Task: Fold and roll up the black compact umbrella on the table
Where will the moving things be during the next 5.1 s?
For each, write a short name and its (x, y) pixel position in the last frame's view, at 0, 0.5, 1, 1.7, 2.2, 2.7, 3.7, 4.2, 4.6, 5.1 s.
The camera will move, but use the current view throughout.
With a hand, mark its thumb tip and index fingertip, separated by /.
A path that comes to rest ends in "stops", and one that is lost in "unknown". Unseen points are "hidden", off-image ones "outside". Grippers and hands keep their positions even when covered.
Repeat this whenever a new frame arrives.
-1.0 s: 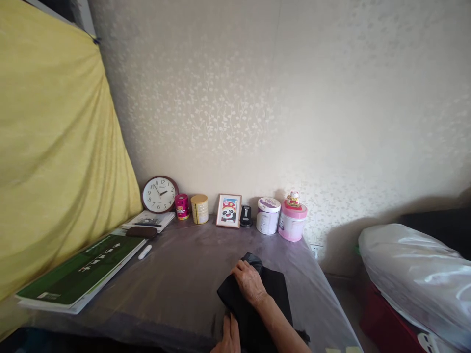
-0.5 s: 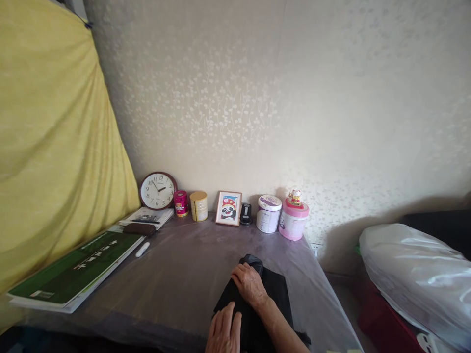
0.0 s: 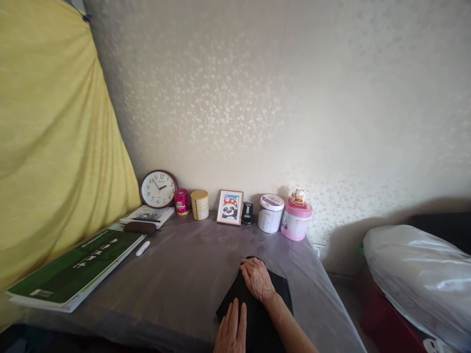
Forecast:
left hand: (229, 331)/(244, 306) (228, 331)/(243, 308) (227, 347)/(243, 304) outside/(242, 305) outside/(239, 313) (238, 352)/(246, 315) outside/(239, 307) outside/(238, 305) outside/(237, 306) outside/(234, 304)
right hand: (243, 266)/(239, 270) (241, 280)/(235, 282) (278, 268)/(275, 265) unknown

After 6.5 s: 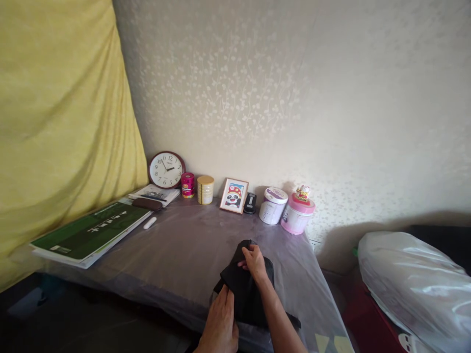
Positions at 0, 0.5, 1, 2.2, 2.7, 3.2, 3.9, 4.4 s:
left hand: (227, 328)/(231, 288) (234, 326)/(247, 288) (228, 329)/(238, 283) (227, 324)/(231, 277) (226, 321)/(230, 276) (226, 323)/(230, 276) (225, 328)/(231, 280) (220, 324)/(226, 287)
right hand: (243, 247)/(245, 245) (237, 257)/(233, 258) (244, 258)/(238, 254) (278, 272)/(273, 269) (272, 260)/(272, 270) (276, 264)/(276, 272) (255, 239)/(252, 245) (243, 243)/(242, 247)

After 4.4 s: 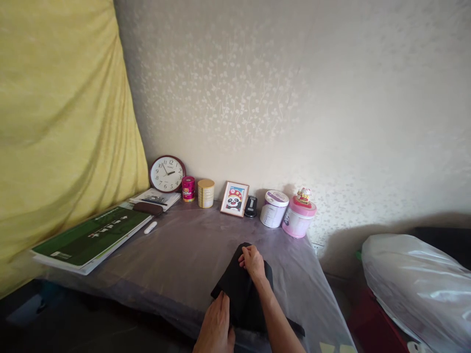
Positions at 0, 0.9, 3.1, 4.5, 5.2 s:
black compact umbrella: (244, 287) (242, 283) (260, 295) (256, 297) (258, 293)
left hand: (222, 332)/(228, 293) (223, 306)/(237, 286) (227, 324)/(240, 286) (238, 337)/(240, 291) (235, 321)/(248, 293)
right hand: (244, 248)/(243, 251) (242, 258)/(236, 255) (278, 299)/(274, 295) (246, 264)/(247, 258) (241, 274)/(235, 277)

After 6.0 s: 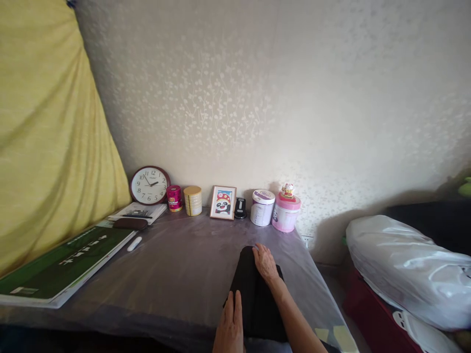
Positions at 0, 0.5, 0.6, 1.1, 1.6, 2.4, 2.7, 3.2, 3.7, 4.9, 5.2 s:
left hand: (231, 342)/(237, 293) (232, 345)/(237, 293) (232, 345)/(237, 293) (232, 350)/(237, 294) (232, 347)/(236, 298) (232, 343)/(240, 296) (232, 347)/(237, 296) (232, 344)/(236, 294) (232, 339)/(236, 293) (233, 339)/(234, 298) (232, 335)/(234, 305)

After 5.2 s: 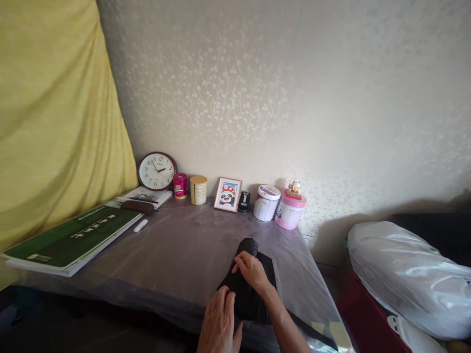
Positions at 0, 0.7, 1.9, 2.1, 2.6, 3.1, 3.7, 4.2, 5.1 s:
left hand: (231, 319)/(234, 293) (236, 319)/(240, 281) (233, 321)/(238, 278) (232, 321)/(238, 278) (232, 321)/(236, 278) (232, 318)/(230, 276) (229, 318)/(233, 280) (229, 321)/(229, 283) (230, 316)/(229, 282)
right hand: (239, 257)/(235, 264) (239, 265)/(232, 268) (275, 268)/(272, 270) (270, 270)/(270, 268) (251, 255)/(251, 251) (239, 258)/(240, 253) (239, 265)/(232, 264) (237, 252)/(230, 255) (272, 262)/(267, 262)

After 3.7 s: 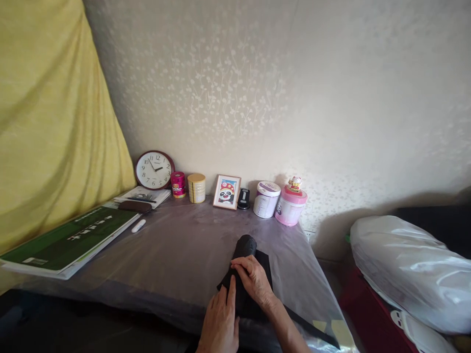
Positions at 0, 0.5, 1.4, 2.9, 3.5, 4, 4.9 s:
left hand: (228, 319)/(232, 279) (228, 321)/(228, 283) (229, 316)/(228, 281) (228, 317)/(233, 276) (224, 318)/(227, 280) (223, 316)/(227, 280) (231, 308)/(227, 276)
right hand: (237, 264)/(230, 264) (236, 251)/(229, 254) (272, 260)/(267, 260) (237, 264)/(230, 261) (238, 259)/(231, 256) (241, 239)/(235, 240) (259, 256)/(256, 254)

